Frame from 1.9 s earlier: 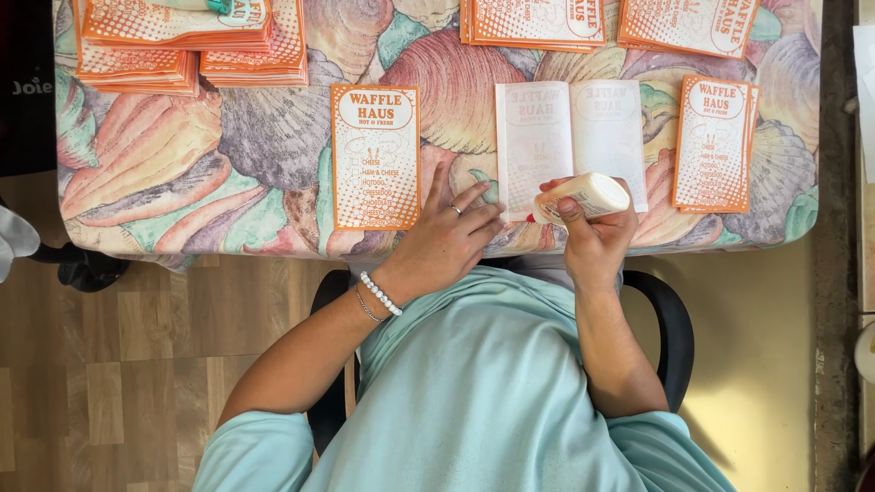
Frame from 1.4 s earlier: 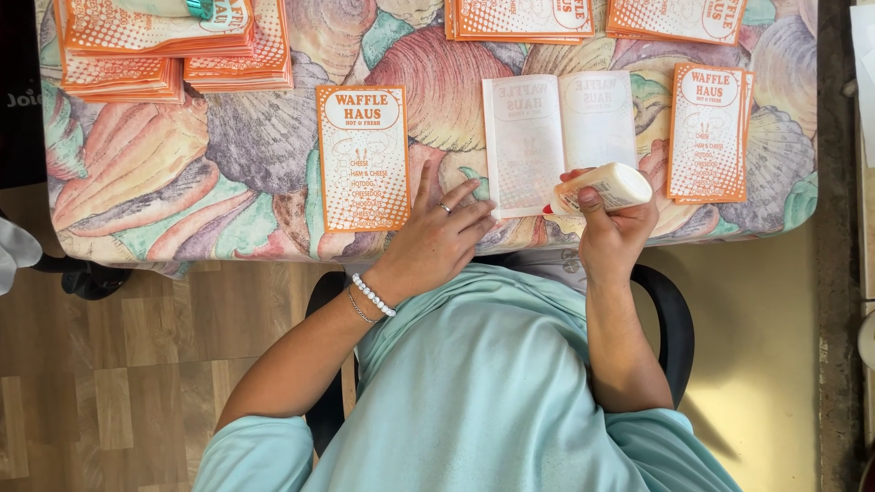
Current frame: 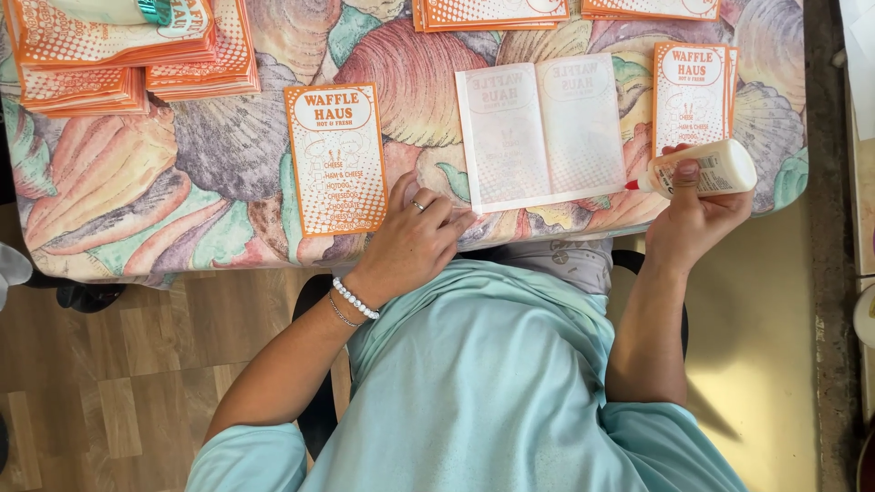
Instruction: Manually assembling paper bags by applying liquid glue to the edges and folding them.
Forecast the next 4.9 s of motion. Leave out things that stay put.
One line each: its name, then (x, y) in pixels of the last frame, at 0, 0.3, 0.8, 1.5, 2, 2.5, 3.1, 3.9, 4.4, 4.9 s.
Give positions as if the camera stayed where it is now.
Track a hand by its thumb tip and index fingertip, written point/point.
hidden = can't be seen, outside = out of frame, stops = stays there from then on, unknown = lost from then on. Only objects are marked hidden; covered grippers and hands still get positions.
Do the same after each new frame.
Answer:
white glue bottle with red tip: (700, 171) (701, 165) (523, 157) (520, 115) (514, 64) (503, 18) outside (784, 193) (772, 159) (822, 161)
orange and white Waffle Haus paper bag: (541, 133) (538, 131) (533, 118) (531, 117) (532, 124) (525, 123) (525, 114) (544, 161) (587, 156) (636, 257)
left hand: (456, 237)/(472, 218) (457, 234)/(471, 215) (461, 229)/(471, 217) (460, 225)/(469, 211) (463, 227)/(468, 214) (461, 226)/(468, 213) (456, 218)/(463, 212) (526, 109)/(576, 36) (539, 116)/(620, 80) (558, 173)/(640, 140)
right hand: (689, 155)/(702, 155) (703, 155)/(713, 144) (505, 158)/(519, 141) (501, 113)/(518, 99) (502, 59)/(519, 47) (486, 7)/outside outside (786, 192)/(815, 205) (771, 162)/(793, 178) (649, 208)/(621, 172)

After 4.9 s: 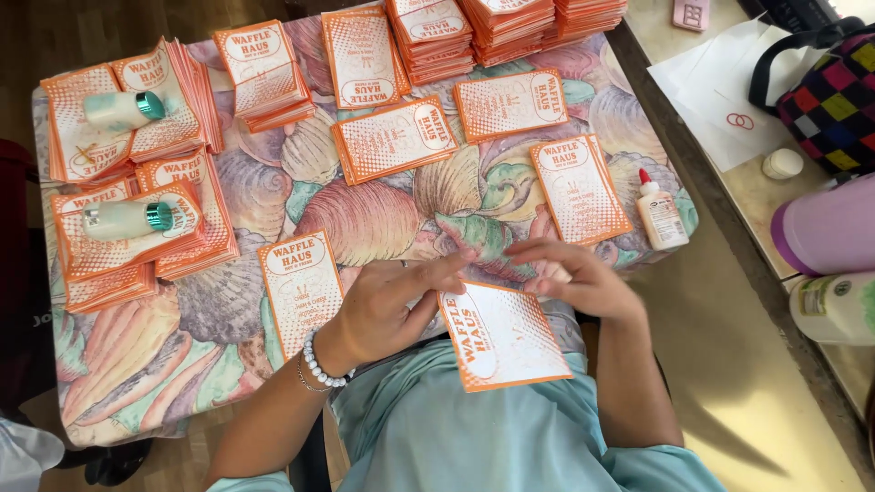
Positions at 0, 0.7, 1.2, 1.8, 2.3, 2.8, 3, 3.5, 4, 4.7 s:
orange and white Waffle Haus paper bag: (503, 335) (473, 298) (499, 274) (503, 288) (497, 295) (493, 297) (491, 296) (486, 285) (473, 289) (474, 234)
left hand: (439, 285)/(471, 257) (479, 308)/(481, 272) (463, 270)/(455, 265) (484, 268)/(481, 258) (472, 269)/(473, 261) (468, 269)/(468, 263) (452, 266)/(450, 261) (468, 276)/(467, 275) (462, 275)/(458, 277) (392, 238)/(392, 239)
right hand: (536, 287)/(512, 263) (484, 296)/(493, 292) (546, 280)/(589, 188) (535, 277)/(598, 202) (537, 271)/(600, 203) (535, 269)/(594, 202) (534, 266)/(590, 199) (490, 279)/(494, 249) (485, 266)/(492, 266) (518, 257)/(537, 215)

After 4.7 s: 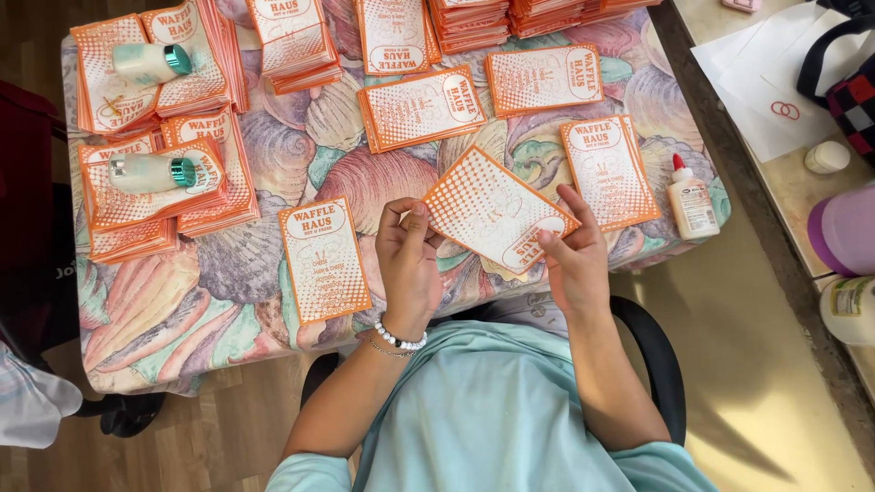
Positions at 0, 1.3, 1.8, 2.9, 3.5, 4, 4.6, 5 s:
orange and white Waffle Haus paper bag: (498, 210) (533, 243) (534, 231) (497, 260) (506, 256) (507, 253) (519, 254) (516, 254)
left hand: (416, 208)/(415, 209) (468, 217)/(472, 215) (470, 236)/(475, 228) (492, 253)/(494, 251) (435, 239)/(440, 239) (428, 239)/(430, 244) (440, 234)/(444, 238) (436, 236)/(438, 234)
right hand: (541, 237)/(562, 196) (600, 223)/(669, 159) (610, 221)/(703, 168) (506, 250)/(505, 252) (578, 254)/(615, 171) (581, 233)/(606, 190) (607, 219)/(623, 201) (606, 221)/(623, 205)

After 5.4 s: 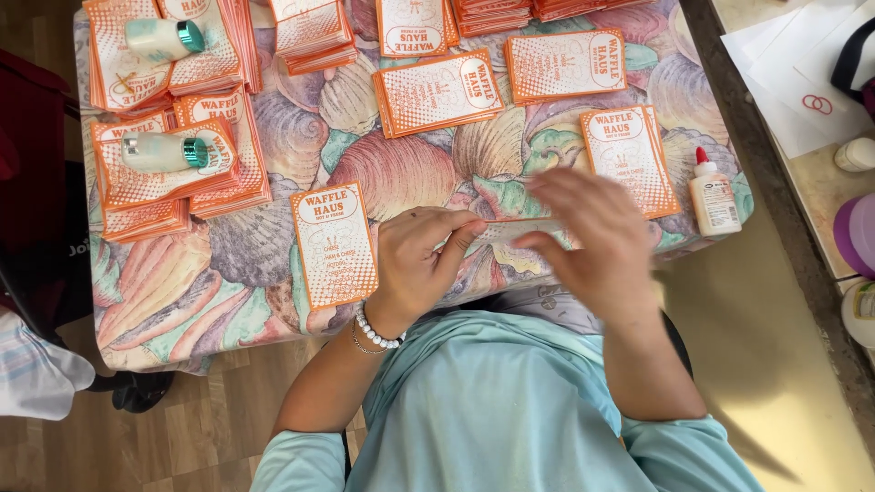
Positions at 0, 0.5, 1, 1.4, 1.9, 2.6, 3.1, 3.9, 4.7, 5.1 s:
orange and white Waffle Haus paper bag: (517, 232) (445, 228) (466, 238) (479, 248) (504, 245) (498, 256) (504, 257) (487, 377) (621, 203) (630, 163)
left hand: (477, 224)/(477, 218) (365, 199)/(368, 211) (376, 204)/(380, 218) (402, 217)/(404, 229) (493, 241)/(482, 213) (481, 229)/(476, 229) (482, 232)/(482, 234) (522, 338)/(528, 323) (382, 256)/(398, 263) (360, 318)/(350, 283)
right hand: (505, 238)/(529, 190) (673, 196)/(668, 204) (539, 222)/(588, 147) (560, 210)/(609, 150) (519, 234)/(553, 170) (638, 192)/(698, 137) (593, 252)/(593, 241) (532, 313)/(510, 320) (645, 159)/(649, 172) (663, 123)/(680, 107)

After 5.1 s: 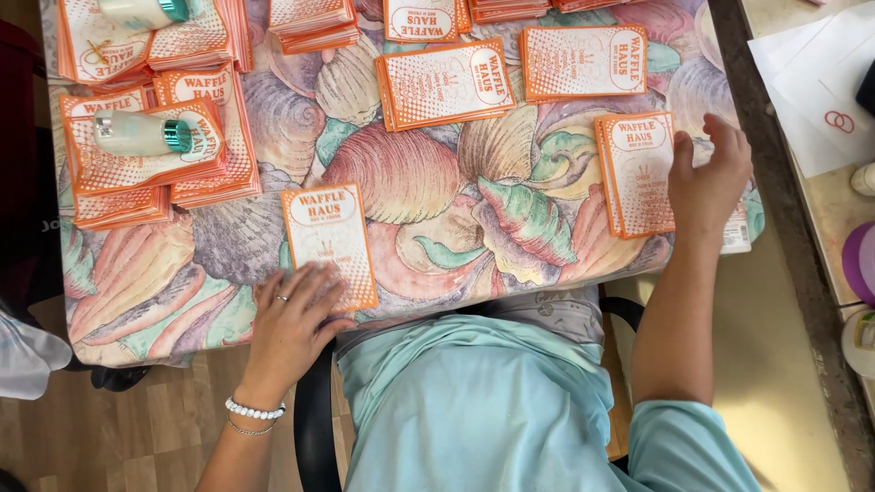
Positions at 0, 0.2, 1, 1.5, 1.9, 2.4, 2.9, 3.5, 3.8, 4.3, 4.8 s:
white glue bottle with red tip: (736, 230) (736, 230) (736, 230) (736, 230) (736, 230) (736, 230) (729, 208) (758, 234) (710, 259) (511, 250) (545, 261)
orange and white Waffle Haus paper bag: (330, 247) (337, 251) (567, 206) (535, 202) (536, 189) (531, 194) (530, 192) (520, 196) (516, 198) (500, 193) (499, 194)
left hand: (355, 320)/(345, 284) (342, 315)/(345, 304) (503, 240)/(488, 241) (461, 246)/(495, 216) (462, 269)/(487, 244) (476, 304)/(482, 264) (483, 313)/(479, 260) (477, 313)/(476, 265) (476, 317)/(479, 264) (469, 324)/(477, 269) (465, 327)/(476, 270)
right hand: (687, 132)/(707, 116) (717, 157)/(737, 140) (529, 250)/(537, 226) (547, 243)/(525, 231) (569, 227)/(539, 217) (628, 213)/(608, 183) (711, 223)/(756, 199) (740, 226)/(799, 225) (747, 252)/(794, 248) (531, 250)/(548, 225) (578, 265)/(610, 238)

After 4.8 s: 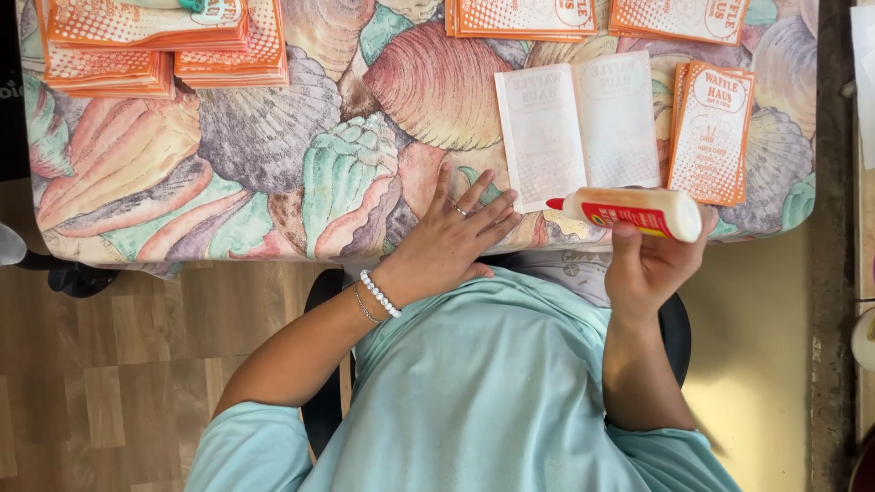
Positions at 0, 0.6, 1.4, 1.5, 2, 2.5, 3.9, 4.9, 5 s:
white glue bottle with red tip: (632, 212) (581, 198) (601, 194) (608, 192) (654, 187) (692, 183) (750, 176) (572, 145) (571, 137)
right hand: (638, 225)/(679, 201) (575, 211)/(601, 189) (595, 201)/(620, 181) (603, 199)/(627, 182) (651, 191)/(676, 176) (691, 181)/(718, 172) (757, 173)/(802, 160) (571, 148)/(591, 125) (568, 141)/(588, 118)

